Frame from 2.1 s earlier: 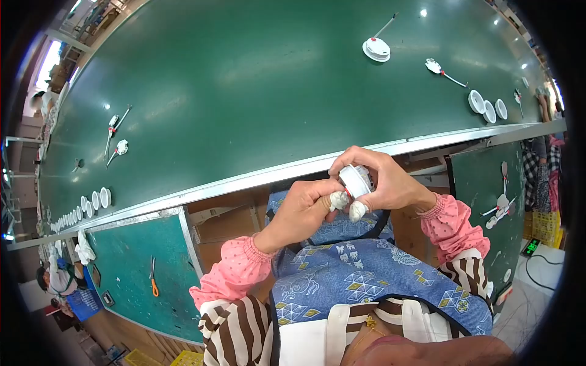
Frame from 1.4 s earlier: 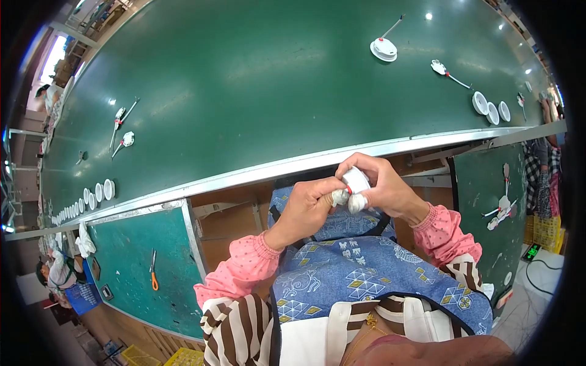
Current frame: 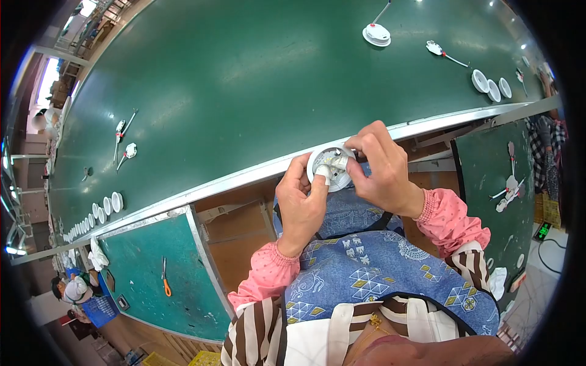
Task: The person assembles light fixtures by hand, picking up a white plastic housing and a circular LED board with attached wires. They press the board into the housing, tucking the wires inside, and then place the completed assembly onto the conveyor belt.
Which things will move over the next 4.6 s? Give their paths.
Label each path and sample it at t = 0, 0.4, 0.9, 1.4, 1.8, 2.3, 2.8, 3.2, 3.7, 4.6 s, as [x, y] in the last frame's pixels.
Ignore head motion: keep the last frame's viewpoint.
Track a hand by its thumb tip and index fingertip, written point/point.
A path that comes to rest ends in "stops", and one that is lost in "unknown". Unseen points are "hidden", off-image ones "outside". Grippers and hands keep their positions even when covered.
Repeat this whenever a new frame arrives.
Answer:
white round plastic housing: [331, 167] [337, 174] [338, 165] [344, 169] [338, 164] [337, 159] [340, 162] [346, 148] [314, 79] [325, 43]
circular LED board with wire: [332, 166] [336, 174] [336, 165] [343, 169] [339, 164] [337, 158] [340, 162] [345, 148] hidden hidden
left hand: [323, 172]/[319, 152] [328, 174]/[327, 156] [330, 178]/[319, 147] [333, 169]/[335, 142] [323, 165]/[327, 138] [325, 160]/[323, 130] [327, 164]/[330, 136] [333, 161]/[325, 121] [304, 67]/[314, 53] [321, 86]/[334, 81]
right hand: [352, 159]/[350, 145] [352, 168]/[338, 150] [348, 162]/[345, 147] [354, 160]/[354, 149] [349, 157]/[351, 147] [346, 151]/[347, 140] [350, 155]/[346, 146] [352, 143]/[348, 131] [397, 110]/[401, 96] [502, 204]/[513, 204]

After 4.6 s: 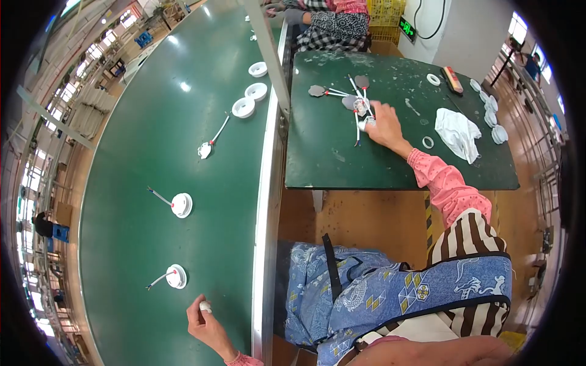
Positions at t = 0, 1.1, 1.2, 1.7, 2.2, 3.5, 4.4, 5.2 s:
circular LED board with wire: [361, 107] [255, 319] [252, 327] [256, 349] outside outside [221, 316] [249, 235]
white round plastic housing: outside outside outside outside outside outside outside [182, 304]
white round plastic housing: outside outside outside outside outside outside [207, 325] [209, 161]
left hand: [203, 310]/[202, 298] [273, 312]/[274, 303] [273, 318]/[280, 308] [278, 323]/[273, 319] [261, 352]/[251, 346] outside [210, 318]/[193, 311] [179, 299]/[160, 301]
right hand: [367, 123]/[370, 106] [274, 297]/[259, 290] [270, 299]/[265, 298] [276, 312]/[272, 314] [253, 329]/[252, 323] [219, 343]/[218, 334] [251, 268]/[252, 269] [281, 208]/[272, 214]

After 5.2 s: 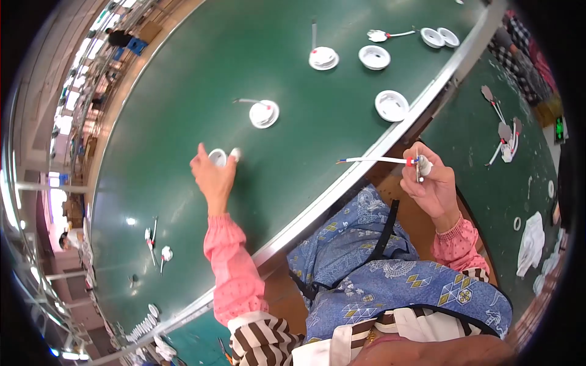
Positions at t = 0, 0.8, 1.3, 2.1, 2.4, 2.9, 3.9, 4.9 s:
circular LED board with wire: [419, 166] [368, 187] [299, 214] [309, 237] [308, 245] [294, 243] [319, 249] [331, 245]
white round plastic housing: [218, 159] [270, 168] [295, 184] [295, 189] [298, 193] [322, 199] [332, 215] [335, 225]
left hand: [229, 156]/[206, 146] [259, 201]/[239, 174] [281, 222]/[257, 193] [276, 237]/[253, 204] [279, 241]/[257, 208] [301, 248]/[278, 219] [313, 267]/[289, 220] [319, 263]/[326, 259]
right hand: [429, 161]/[413, 157] [373, 186]/[361, 178] [298, 214]/[294, 209] [318, 237]/[306, 232] [316, 242]/[305, 242] [309, 238]/[296, 234] [332, 247]/[318, 245] [333, 268]/[306, 253]

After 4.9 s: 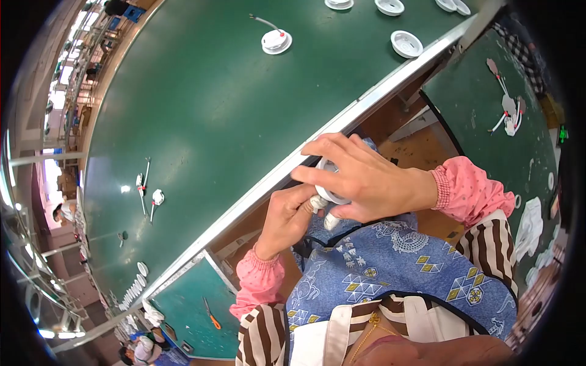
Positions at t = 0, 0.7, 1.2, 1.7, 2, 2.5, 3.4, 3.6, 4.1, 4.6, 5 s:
circular LED board with wire: [333, 174] hidden hidden [310, 178] [298, 190] [296, 184] [299, 182] [306, 183] [296, 183] [291, 160] [285, 175]
white round plastic housing: [331, 180] [318, 179] [318, 182] [309, 180] [300, 186] [297, 181] [302, 180] [309, 181] [300, 179] [295, 157] [289, 174]
left hand: [319, 197]/[327, 194] [310, 200]/[322, 201] [318, 199]/[328, 204] [301, 197]/[310, 193] [303, 205]/[286, 171] [297, 197]/[271, 172] [293, 183]/[284, 166] [299, 183]/[296, 169] [291, 189]/[273, 167] [291, 181]/[270, 148] [276, 181]/[266, 154]
right hand: [335, 202]/[307, 175] [306, 194]/[291, 172] [302, 186]/[303, 179] [309, 198]/[278, 166] [312, 201]/[266, 174] [315, 179]/[310, 175] [309, 172]/[289, 159] [314, 169]/[294, 158] [307, 174]/[296, 161] [298, 151]/[296, 143] [291, 163]/[281, 155]

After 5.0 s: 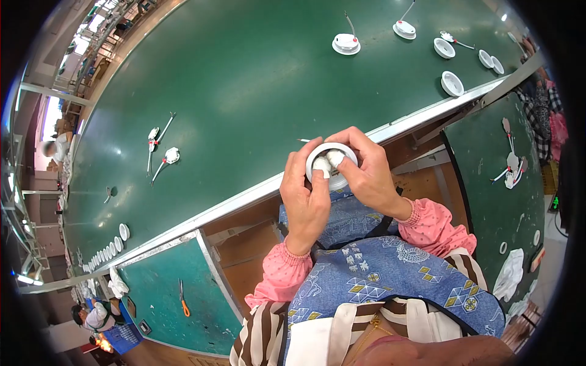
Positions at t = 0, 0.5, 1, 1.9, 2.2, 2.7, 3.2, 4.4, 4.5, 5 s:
white round plastic housing: [331, 166] [331, 163] [287, 74] [325, 50] stops
circular LED board with wire: [172, 155] [172, 155] [172, 155] [178, 151] [227, 127] [332, 162] [325, 176] [293, 119] [290, 119] [296, 119]
white round plastic housing: [125, 231] [125, 231] [125, 231] [125, 231] [125, 231] [125, 231] [125, 231] [128, 222] [133, 209] [241, 150]
left hand: [320, 168]/[319, 141] [316, 161]/[320, 136] [278, 84]/[286, 60] [170, 163]/[166, 158] [210, 155]/[214, 151] [305, 182]/[312, 173] [317, 185]/[326, 193] [136, 215]/[125, 225] [143, 204]/[130, 211] [229, 189]/[222, 171]
right hand: [340, 156]/[332, 146] [335, 154]/[328, 144] [375, 105]/[371, 91] [363, 134]/[353, 130] [333, 147]/[323, 138] [335, 157]/[324, 152] [327, 169]/[321, 168] [314, 113]/[303, 98] [311, 115]/[301, 100] [317, 113]/[304, 107]

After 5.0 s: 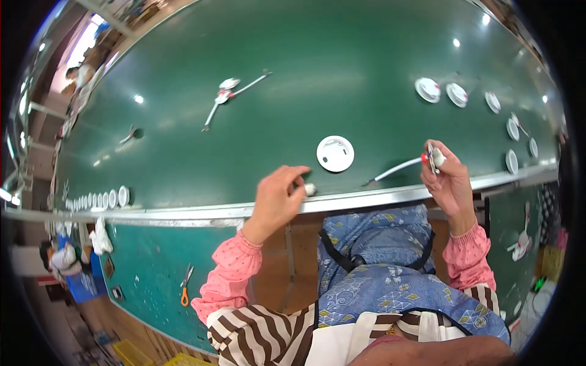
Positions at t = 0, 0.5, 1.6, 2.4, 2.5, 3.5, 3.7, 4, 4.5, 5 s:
circular LED board with wire: [433, 158] [476, 162] [473, 206] [475, 211] [475, 212] [463, 231] [464, 234] [465, 237] [466, 241] hidden
white round plastic housing: [335, 154] [374, 158] [410, 176] [433, 198] [434, 198] [436, 205] [435, 210] [439, 223] [435, 235] [438, 209]
left hand: [304, 189]/[305, 167] [378, 180]/[373, 138] [398, 195]/[416, 152] [421, 216]/[448, 173] [421, 215]/[453, 173] [425, 214]/[425, 204] [418, 219]/[424, 217] [423, 234]/[426, 234] [426, 239]/[423, 244] [428, 231]/[436, 227]
right hand: [438, 157]/[425, 143] [453, 163]/[445, 153] [446, 202]/[441, 192] [442, 207]/[444, 195] [442, 207]/[444, 196] [445, 205]/[442, 200] [446, 211]/[444, 201] [437, 249]/[448, 217] [434, 256]/[437, 230] [440, 208]/[436, 201]

